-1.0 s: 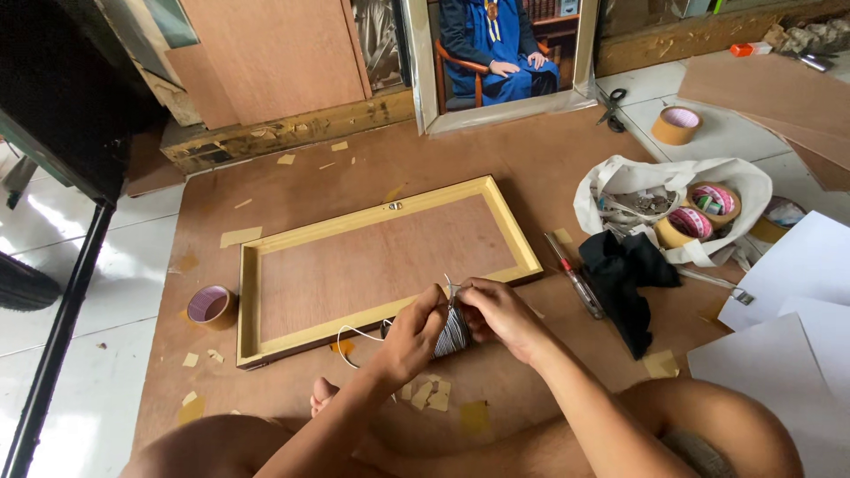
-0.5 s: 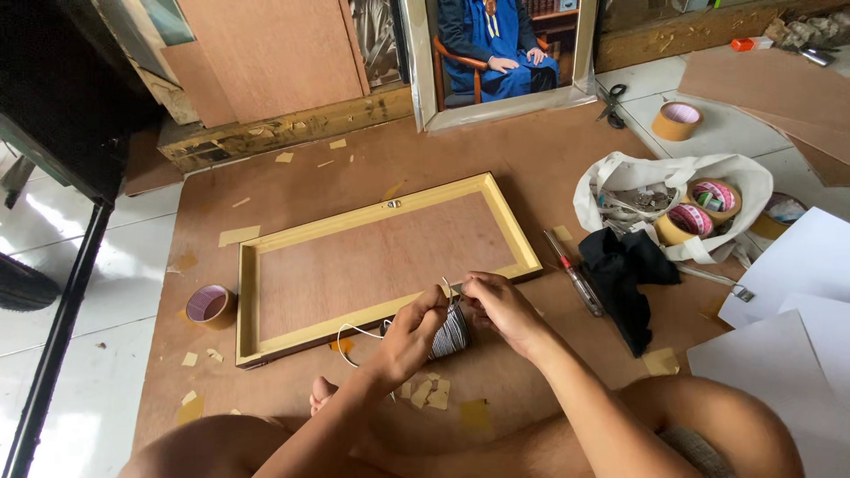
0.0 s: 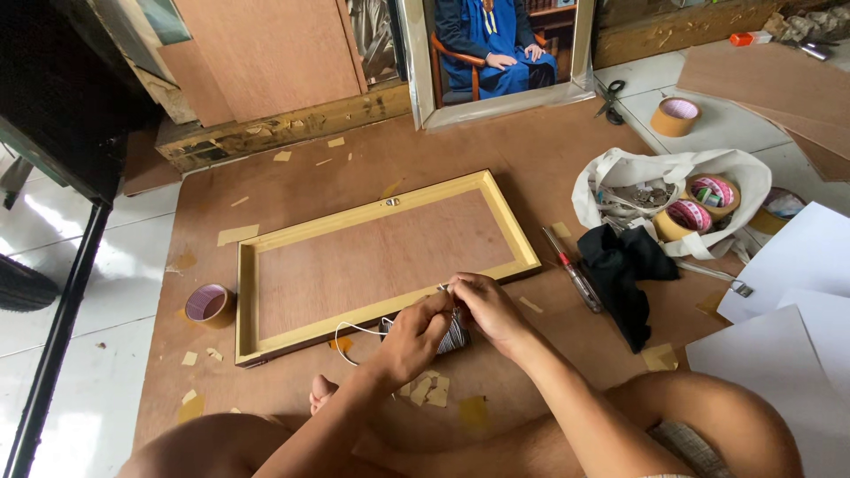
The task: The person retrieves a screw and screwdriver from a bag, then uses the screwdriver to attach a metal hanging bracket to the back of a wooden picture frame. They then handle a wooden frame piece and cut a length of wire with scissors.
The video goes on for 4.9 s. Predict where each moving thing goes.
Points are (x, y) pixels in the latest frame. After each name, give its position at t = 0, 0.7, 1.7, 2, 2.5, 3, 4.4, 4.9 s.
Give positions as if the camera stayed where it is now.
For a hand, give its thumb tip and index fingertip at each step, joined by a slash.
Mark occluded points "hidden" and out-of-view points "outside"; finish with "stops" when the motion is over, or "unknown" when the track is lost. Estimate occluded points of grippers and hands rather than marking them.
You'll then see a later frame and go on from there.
left hand: (444, 317)/(447, 325) (439, 309)/(440, 314) (444, 315)/(445, 320) (446, 315)/(448, 321) (444, 312)/(441, 313) (448, 319)/(445, 318) (442, 310)/(440, 308) (446, 315)/(445, 310)

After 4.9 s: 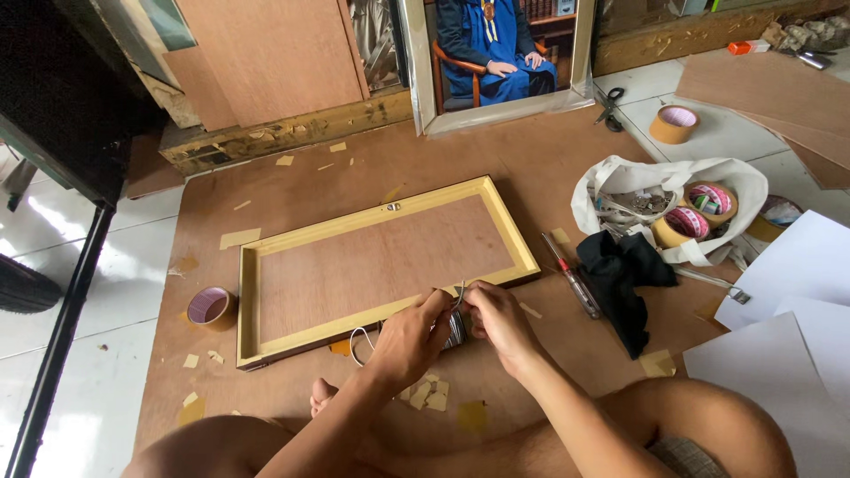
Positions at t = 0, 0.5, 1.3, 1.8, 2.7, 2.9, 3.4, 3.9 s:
length of white cord: (458, 296) (456, 298) (520, 261) (434, 271) (540, 211) (503, 307) (481, 334) (482, 339)
left hand: (446, 320)/(445, 314) (447, 329)/(446, 323) (469, 358)/(466, 365) (429, 280)/(436, 286) (418, 305)/(418, 300) (422, 301)/(426, 292) (425, 311)/(430, 298) (426, 311)/(427, 296)
right hand: (462, 295)/(461, 307) (463, 293)/(462, 306) (526, 257)/(525, 273) (440, 268)/(434, 268) (528, 151)/(511, 123) (457, 236)/(454, 226) (437, 273)/(441, 276) (435, 274)/(439, 279)

